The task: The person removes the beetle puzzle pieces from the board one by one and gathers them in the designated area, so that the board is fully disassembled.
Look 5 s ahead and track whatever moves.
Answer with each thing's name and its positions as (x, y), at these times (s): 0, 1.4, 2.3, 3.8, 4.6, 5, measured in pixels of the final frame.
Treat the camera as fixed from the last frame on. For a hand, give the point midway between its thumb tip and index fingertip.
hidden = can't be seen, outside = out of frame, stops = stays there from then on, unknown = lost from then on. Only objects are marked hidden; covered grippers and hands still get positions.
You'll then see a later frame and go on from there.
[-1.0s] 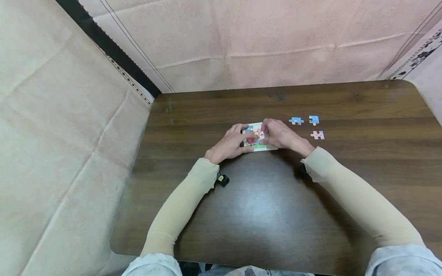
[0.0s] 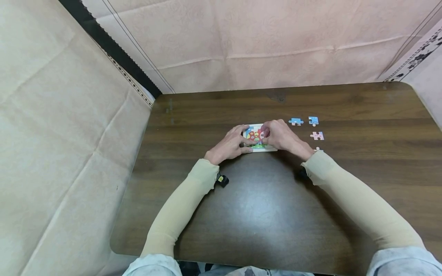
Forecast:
red and yellow beetle puzzle piece: (260, 135) (279, 135) (287, 136) (297, 136) stops
right hand: (260, 137) (280, 136) (289, 138) (293, 136) (280, 142) (267, 143)

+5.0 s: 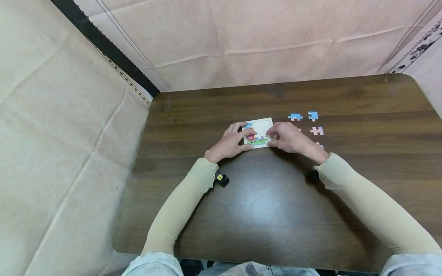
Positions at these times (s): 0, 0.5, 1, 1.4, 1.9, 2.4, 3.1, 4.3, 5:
green and purple puzzle piece: (260, 141) (260, 142) (259, 142) (259, 142) (262, 141) (275, 140) (293, 141) (299, 148) (299, 148)
right hand: (266, 139) (261, 142) (261, 141) (261, 141) (265, 141) (278, 141) (296, 142) (295, 143) (251, 131)

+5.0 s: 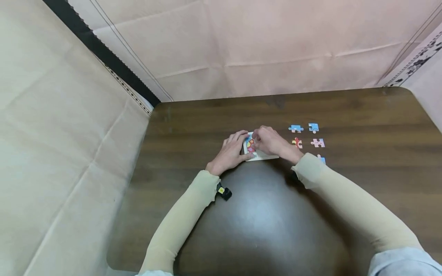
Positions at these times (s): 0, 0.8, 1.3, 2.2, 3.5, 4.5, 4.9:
blue and orange corner puzzle piece: (249, 139) (249, 137) (249, 137) (273, 129) (279, 130) stops
right hand: (251, 141) (251, 136) (249, 137) (274, 129) (277, 128) (251, 150) (252, 149)

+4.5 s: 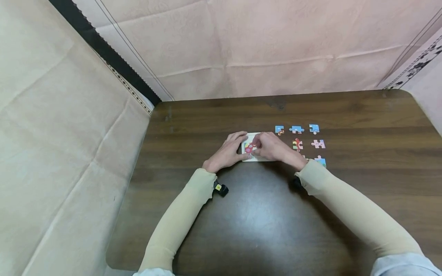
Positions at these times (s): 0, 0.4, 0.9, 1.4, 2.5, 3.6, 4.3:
red spotted puzzle piece: (250, 146) (250, 145) (250, 145) (250, 145) (250, 145) (276, 140) (282, 142)
right hand: (251, 150) (252, 149) (253, 147) (252, 146) (252, 145) (278, 139) (285, 141)

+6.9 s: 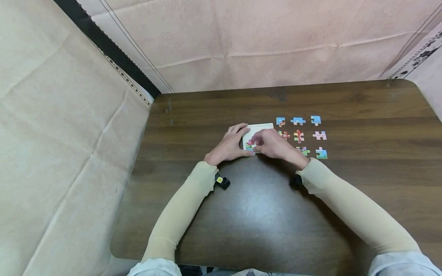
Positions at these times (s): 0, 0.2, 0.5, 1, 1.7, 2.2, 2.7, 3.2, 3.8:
pink and green corner puzzle piece: (250, 146) (250, 146) (250, 146) (250, 145) (251, 145) (258, 145) (264, 146) (269, 147) (270, 148)
right hand: (251, 146) (250, 147) (251, 146) (252, 147) (250, 148) (259, 147) (266, 148) (270, 150) (271, 151)

